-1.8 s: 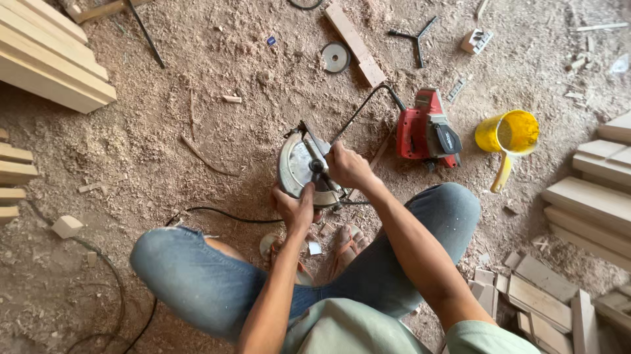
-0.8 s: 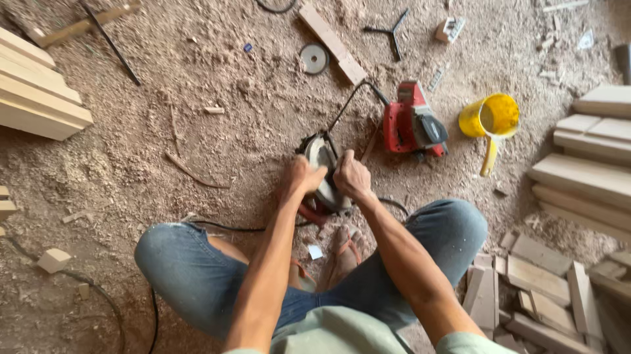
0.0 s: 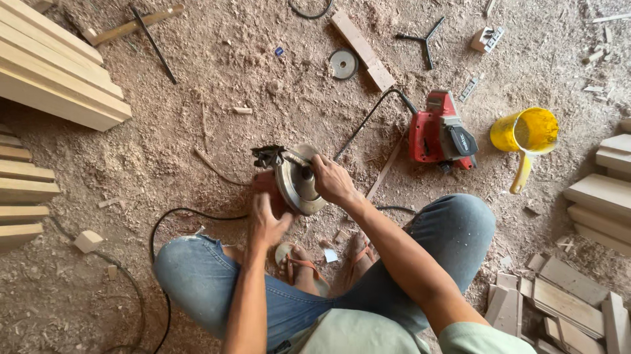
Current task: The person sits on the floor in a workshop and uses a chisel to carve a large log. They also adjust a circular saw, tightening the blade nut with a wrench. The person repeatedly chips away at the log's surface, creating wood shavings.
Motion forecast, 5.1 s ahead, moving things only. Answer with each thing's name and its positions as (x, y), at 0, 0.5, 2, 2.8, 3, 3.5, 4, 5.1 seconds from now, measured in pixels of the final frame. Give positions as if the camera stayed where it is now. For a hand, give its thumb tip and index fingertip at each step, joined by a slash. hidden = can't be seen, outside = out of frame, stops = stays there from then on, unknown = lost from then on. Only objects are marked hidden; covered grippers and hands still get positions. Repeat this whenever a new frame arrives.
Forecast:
circular saw with silver blade guard: (295, 180) (293, 175) (293, 178) (293, 175) (293, 174) (291, 170) hidden (296, 158)
left hand: (293, 209)/(267, 185) (311, 181)/(272, 156) (301, 181)/(275, 163) (303, 183)/(274, 163) (304, 179)/(276, 160) (311, 182)/(275, 154) unknown
right hand: (313, 164)/(318, 167) (316, 161)/(319, 163) (317, 170)/(319, 176) (315, 170)/(313, 178) (316, 170)/(313, 176) (324, 149)/(320, 165) (316, 135)/(317, 147) (348, 131)/(333, 140)

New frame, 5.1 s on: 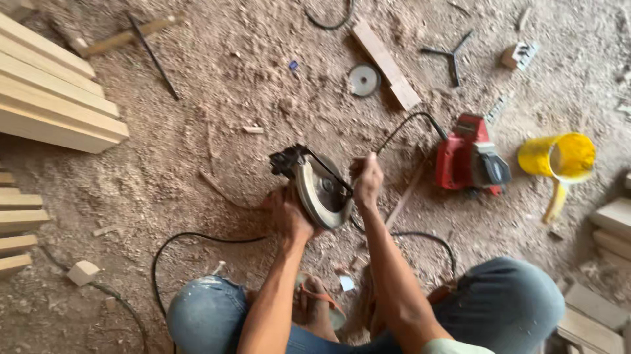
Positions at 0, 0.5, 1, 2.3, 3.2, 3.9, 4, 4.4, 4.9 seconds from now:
circular saw with silver blade guard: (317, 190) (321, 195) (318, 200) (317, 206) (317, 203) (312, 200) (312, 200) (307, 198) hidden
small dark hex key: hidden (350, 178) (337, 192) (335, 197) (335, 191) hidden hidden hidden hidden
left hand: (336, 211)/(307, 180) (335, 212)/(305, 184) (335, 213)/(303, 187) (334, 215)/(298, 191) (329, 209)/(298, 188) stops
right hand: (373, 157)/(355, 166) (348, 182)/(351, 177) (347, 196)/(345, 193) (339, 198)/(338, 203) (341, 191)/(335, 199) (345, 186)/(345, 198) (350, 177)/(359, 187) (345, 173)/(345, 181) (345, 170)/(340, 179)

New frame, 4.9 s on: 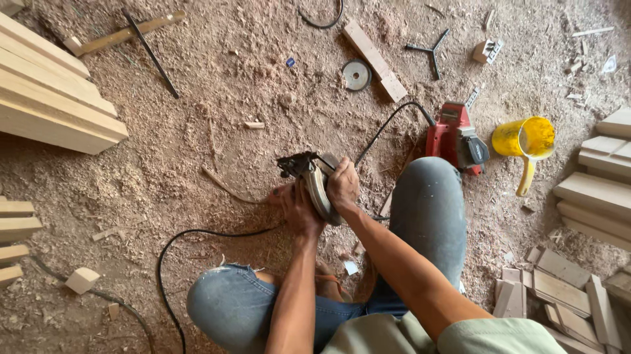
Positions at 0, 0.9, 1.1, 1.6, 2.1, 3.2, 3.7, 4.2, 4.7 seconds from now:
small dark hex key: hidden (357, 177) (354, 179) (346, 184) (342, 177) (345, 179) (345, 182) hidden hidden
right hand: (344, 158)/(339, 168) (362, 173)/(362, 171) (347, 190)/(340, 182) (357, 179)/(358, 180) (350, 176)/(352, 178) (354, 172)/(352, 187) (352, 175)/(357, 187) (409, 91)/(414, 96) (427, 72)/(430, 75)

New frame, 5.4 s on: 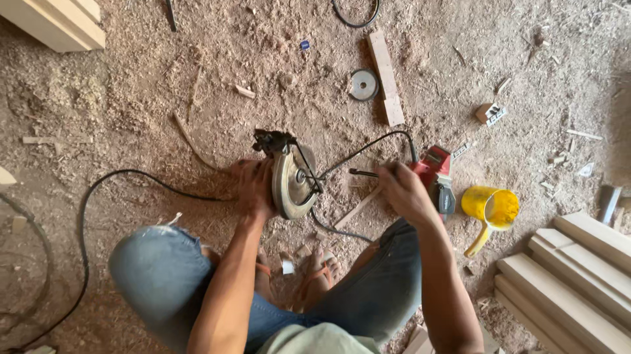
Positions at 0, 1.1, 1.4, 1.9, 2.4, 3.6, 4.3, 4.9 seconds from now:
circular saw with silver blade guard: (291, 180) (290, 175) (289, 175) (286, 169) (287, 164) (293, 182) (289, 185) (287, 187)
black Y-shaped socket wrench: (381, 175) (304, 182) (298, 185) (296, 185) (299, 177) (363, 195) stops
small dark hex key: hidden hidden hidden hidden hidden (320, 154) (314, 189) (306, 187)
left hand: (295, 188)/(279, 159) (288, 188)/(274, 157) (290, 184)/(273, 156) (290, 175)/(276, 156) (293, 179)/(278, 152) (294, 182)/(279, 162) (295, 186)/(277, 164) (293, 190)/(273, 168)
right hand: (383, 172)/(378, 178) (328, 178)/(328, 179) (317, 189)/(317, 184) (301, 190)/(305, 200) (285, 211)/(306, 180) (324, 159)/(326, 167) (322, 197)/(325, 193) (313, 183)/(309, 187)

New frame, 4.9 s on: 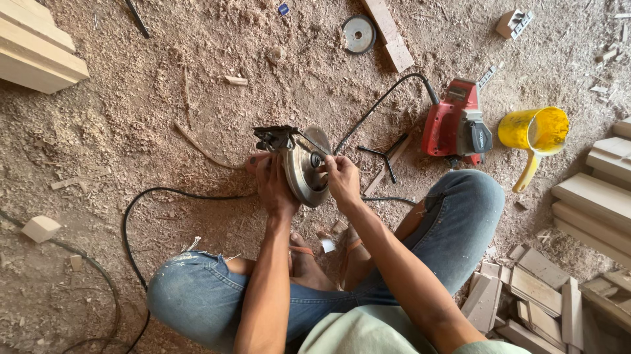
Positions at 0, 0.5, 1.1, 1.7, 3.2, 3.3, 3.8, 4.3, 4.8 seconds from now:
left hand: (310, 170)/(283, 152) (305, 174)/(281, 157) (303, 181)/(279, 164) stops
right hand: (329, 156)/(326, 161) (326, 159)/(325, 166) (323, 166)/(325, 172) (326, 165)/(315, 175) (325, 165)/(317, 174) (326, 164)/(317, 174) (329, 169)/(321, 179) stops

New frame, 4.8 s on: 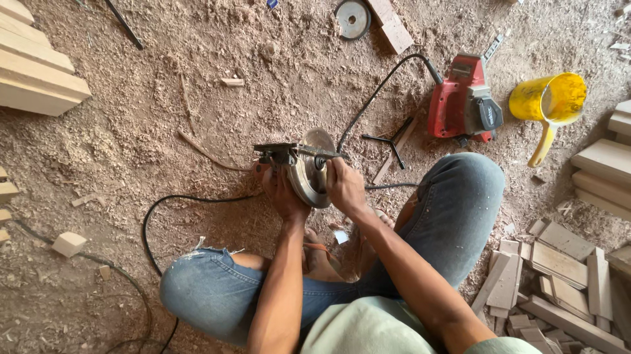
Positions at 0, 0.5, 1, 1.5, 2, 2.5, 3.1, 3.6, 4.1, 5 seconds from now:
circular saw with silver blade guard: (306, 170) (305, 166) (304, 158) (301, 150) (299, 143) (306, 139) (306, 142) (310, 157) (308, 157) (310, 142)
small dark hex key: (324, 162) (324, 160) hidden hidden hidden (346, 127) (338, 146) (330, 143) (328, 146) (351, 129)
left hand: (311, 176)/(286, 160) (311, 174)/(286, 157) (323, 171)/(283, 145) (323, 162)/(286, 136) (320, 156)/(285, 130) (317, 150)/(286, 127) (319, 154)/(287, 130) (326, 164)/(287, 143) (325, 166)/(286, 144) (314, 151)/(287, 128)
right hand: (330, 161)/(330, 171) (329, 160)/(331, 167) (341, 131)/(337, 144) (323, 114)/(326, 129) (319, 106)/(322, 121) (353, 99)/(344, 110) (343, 137)/(342, 133) (342, 137)/(340, 133) (339, 143)/(339, 142) (359, 114)/(355, 127)

